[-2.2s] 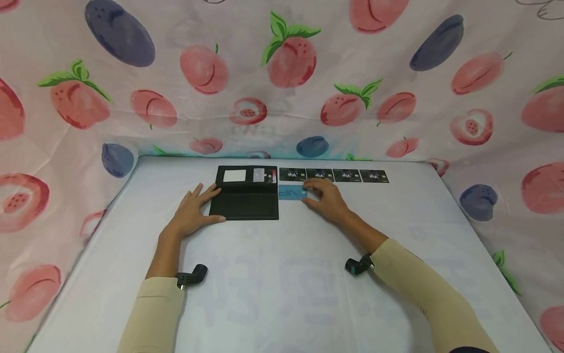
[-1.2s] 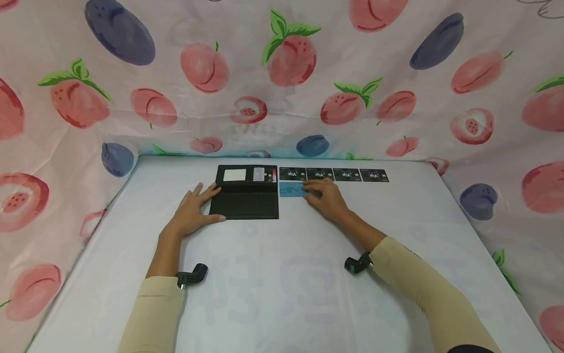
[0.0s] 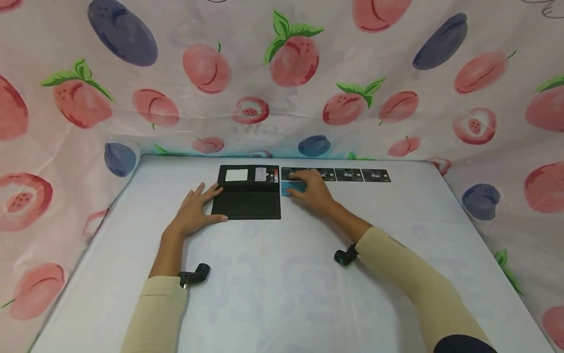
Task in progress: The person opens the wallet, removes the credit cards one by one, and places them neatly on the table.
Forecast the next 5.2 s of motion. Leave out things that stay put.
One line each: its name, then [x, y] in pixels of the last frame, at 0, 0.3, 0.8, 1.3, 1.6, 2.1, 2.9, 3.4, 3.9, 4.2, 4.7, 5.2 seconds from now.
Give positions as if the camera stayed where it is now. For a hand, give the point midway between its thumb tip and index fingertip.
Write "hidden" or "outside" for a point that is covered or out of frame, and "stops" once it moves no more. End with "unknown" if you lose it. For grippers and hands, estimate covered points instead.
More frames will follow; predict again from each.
pale lavender card with dark V: [261, 174] [261, 174] [260, 174] [261, 174] [260, 173] [260, 174] [263, 174] [268, 174] [281, 175] [289, 178] [303, 181] [315, 186]
right hand: [289, 183] [277, 179] [262, 174] [259, 173] [258, 174] [259, 175] [267, 174] [274, 175] [289, 175] [298, 178] [312, 183] [324, 188]

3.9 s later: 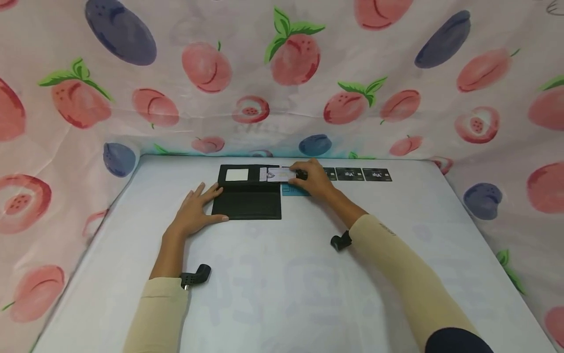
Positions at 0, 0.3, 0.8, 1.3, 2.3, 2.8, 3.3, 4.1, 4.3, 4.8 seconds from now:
pale lavender card with dark V: [281, 175] [289, 177] [304, 181] [316, 186] [324, 188] stops
right hand: [290, 175] [298, 178] [312, 183] [325, 188] [334, 191] [334, 191] [335, 190] [306, 179] [298, 177] [277, 176]

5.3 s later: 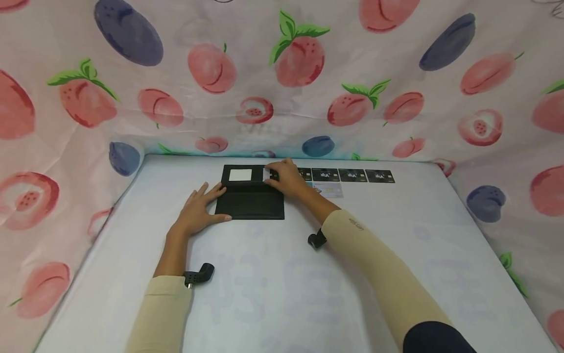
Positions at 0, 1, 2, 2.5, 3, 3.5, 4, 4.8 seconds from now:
pale pink patterned card: [266, 175] [273, 174] [282, 176] [296, 178] [308, 181] [322, 183] [335, 185] [355, 189]
right hand: [267, 174] [280, 173] [288, 175] [303, 178] [316, 181] [329, 184] [342, 186] [363, 189]

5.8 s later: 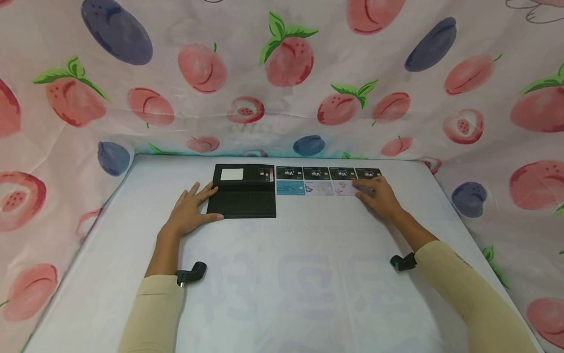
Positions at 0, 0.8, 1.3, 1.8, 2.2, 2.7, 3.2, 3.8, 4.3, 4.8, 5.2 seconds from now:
plain black chip card: [259, 174] [259, 174] [259, 174] [259, 174] [258, 173] [258, 174] [264, 173] [270, 174] [287, 176] [298, 180] [311, 181]
right hand: [356, 188] [314, 177] [288, 174] [267, 175] [261, 174] [262, 174] [271, 172] [276, 172] [290, 175] [305, 178] [319, 180]

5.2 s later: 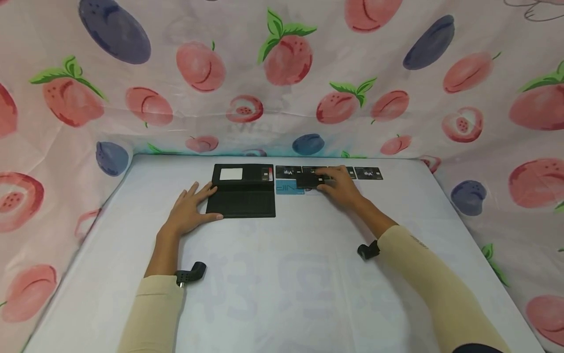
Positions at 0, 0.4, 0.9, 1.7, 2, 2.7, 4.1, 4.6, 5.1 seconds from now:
plain black chip card: [310, 180] [326, 182] [343, 183] [371, 185] stops
right hand: [318, 179] [333, 182] [351, 182] [378, 185] [383, 188] [384, 189] [303, 172] [279, 172] [264, 174]

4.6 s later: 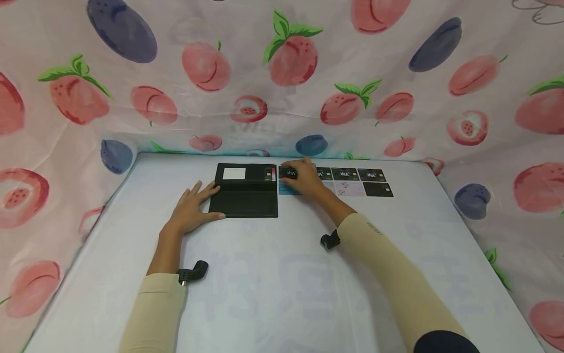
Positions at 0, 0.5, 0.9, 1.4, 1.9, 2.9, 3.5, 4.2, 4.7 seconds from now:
black VIP card: [268, 174] [267, 173] [268, 174] [269, 173] [274, 174] [294, 195] [295, 204] stops
right hand: [282, 172] [267, 174] [267, 174] [274, 173] [281, 174] [303, 197] [307, 207] [305, 207] [297, 190]

